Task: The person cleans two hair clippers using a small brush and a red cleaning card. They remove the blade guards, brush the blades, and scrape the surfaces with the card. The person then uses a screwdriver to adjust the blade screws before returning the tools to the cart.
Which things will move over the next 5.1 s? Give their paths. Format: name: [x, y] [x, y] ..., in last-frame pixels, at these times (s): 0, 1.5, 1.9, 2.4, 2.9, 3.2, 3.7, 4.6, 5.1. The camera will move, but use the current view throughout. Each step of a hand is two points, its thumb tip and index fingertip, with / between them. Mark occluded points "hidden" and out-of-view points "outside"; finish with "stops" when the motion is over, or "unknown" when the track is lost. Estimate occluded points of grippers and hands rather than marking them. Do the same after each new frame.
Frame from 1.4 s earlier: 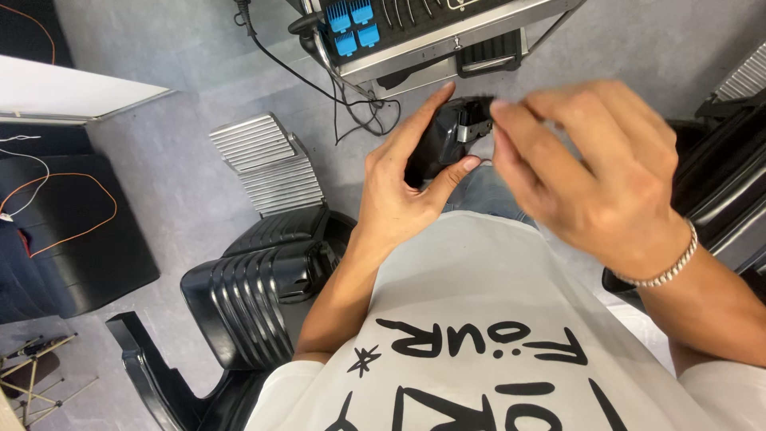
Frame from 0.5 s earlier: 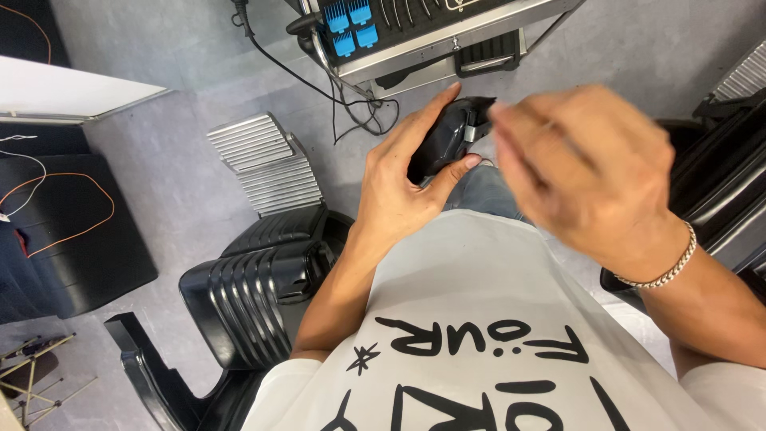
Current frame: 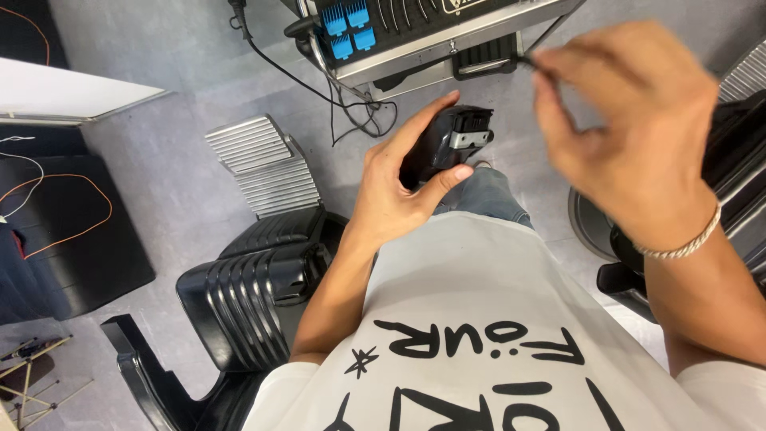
black hair clipper: [445, 144] [441, 145] [442, 144] [438, 141] [437, 142] [438, 145] [428, 138] [443, 142] [448, 147]
small black cleaning brush: [529, 62] [467, 90] [481, 79] [512, 80] [523, 112] [504, 155] [491, 149] [486, 161] [504, 139]
left hand: [472, 171]/[451, 98] [473, 175]/[447, 96] [472, 174]/[448, 99] [463, 179]/[437, 104] [459, 180]/[430, 104] [462, 183]/[435, 104] [461, 168]/[427, 99] [441, 147]/[430, 97] [435, 150]/[436, 104]
right hand: [544, 83]/[547, 67] [485, 101]/[508, 89] [496, 101]/[512, 86] [514, 101]/[539, 88] [522, 123]/[547, 107] [494, 156]/[501, 126] [474, 145]/[489, 131] [538, 143]/[508, 139] [548, 130]/[516, 131]

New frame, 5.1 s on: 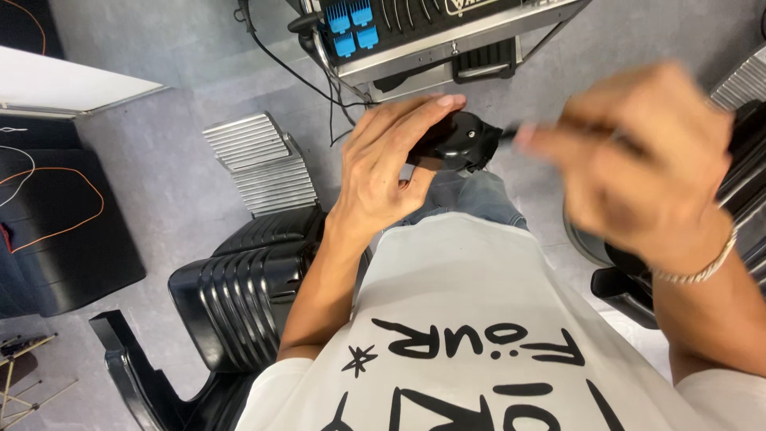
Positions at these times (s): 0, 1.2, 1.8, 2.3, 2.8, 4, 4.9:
black hair clipper: [452, 141] [428, 141] [435, 150] [435, 146] [431, 141] [433, 141] [438, 137]
small black cleaning brush: [510, 133] [503, 119] [503, 103] [503, 107] [460, 149] [458, 154] [464, 151]
left hand: [439, 145]/[442, 96] [442, 172]/[399, 121] [450, 182]/[404, 130] [451, 178]/[407, 125] [453, 168]/[398, 116] [455, 167]/[404, 114] [460, 166]/[409, 111]
right hand: [553, 125]/[523, 125] [500, 128]/[502, 116] [507, 125]/[513, 121] [500, 133]/[499, 130] [494, 157]/[491, 141] [508, 178]/[469, 149] [506, 147]/[497, 131]

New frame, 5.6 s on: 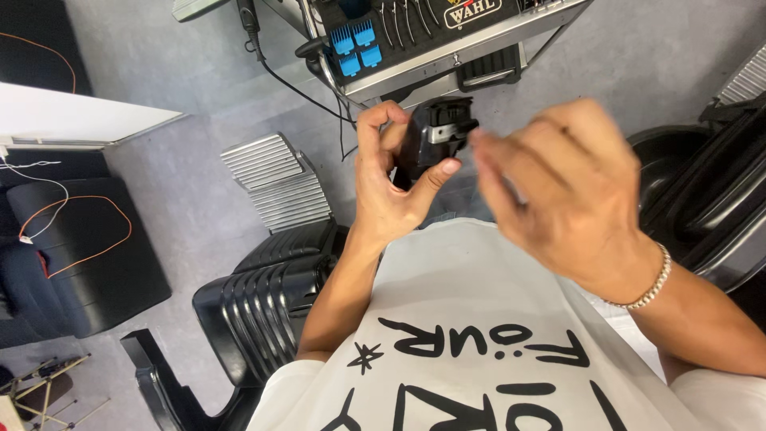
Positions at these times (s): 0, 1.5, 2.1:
right hand: [490, 153]/[493, 142] [501, 125]/[506, 116] [513, 128]/[512, 120]

